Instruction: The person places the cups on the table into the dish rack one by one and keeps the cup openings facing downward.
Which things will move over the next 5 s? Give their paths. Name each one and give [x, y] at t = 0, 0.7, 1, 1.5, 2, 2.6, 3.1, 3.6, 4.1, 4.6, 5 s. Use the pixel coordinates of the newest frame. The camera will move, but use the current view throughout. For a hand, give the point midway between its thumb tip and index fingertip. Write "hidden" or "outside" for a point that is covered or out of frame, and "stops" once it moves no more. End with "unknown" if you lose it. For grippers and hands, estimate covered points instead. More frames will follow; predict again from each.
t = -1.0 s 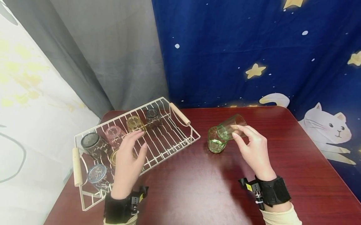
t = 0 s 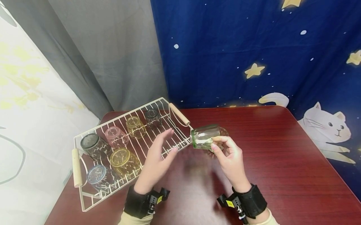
green glass cup: [205, 137] [195, 143] [194, 143] [195, 144] [193, 142] [190, 142] [181, 137] [158, 132] [148, 134] [148, 139] [150, 145]
left hand: [178, 139] [190, 141] [190, 141] [190, 140] [188, 138] [185, 136] [178, 132] [160, 128] [150, 130] [150, 135] [151, 140]
right hand: [216, 142] [206, 151] [206, 152] [207, 153] [206, 153] [204, 154] [203, 148] [209, 138] [210, 139] [212, 141] [213, 142]

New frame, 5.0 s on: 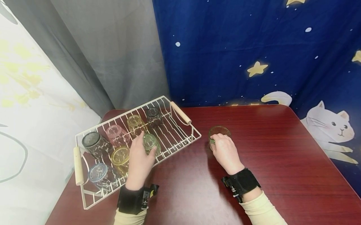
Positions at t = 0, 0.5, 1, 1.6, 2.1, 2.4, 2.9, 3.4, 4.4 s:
green glass cup: [219, 137] [219, 138] [220, 139] [220, 139] [224, 133] [223, 131] [212, 133] [204, 136] [201, 137]
left hand: [152, 139] [153, 143] [152, 142] [154, 142] [152, 136] [157, 132] [176, 133] [193, 138] [192, 133]
right hand: [214, 141] [215, 142] [216, 143] [218, 141] [221, 135] [221, 134] [218, 136] [216, 138] [213, 142]

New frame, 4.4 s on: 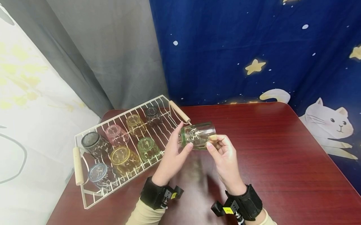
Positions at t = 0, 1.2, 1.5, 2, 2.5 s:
green glass cup: [198, 136] [187, 135] [175, 128] [165, 127] [166, 130]
left hand: [190, 132] [181, 124] [172, 119] [164, 119] [167, 123]
right hand: [211, 140] [201, 151] [204, 151] [214, 152] [214, 157]

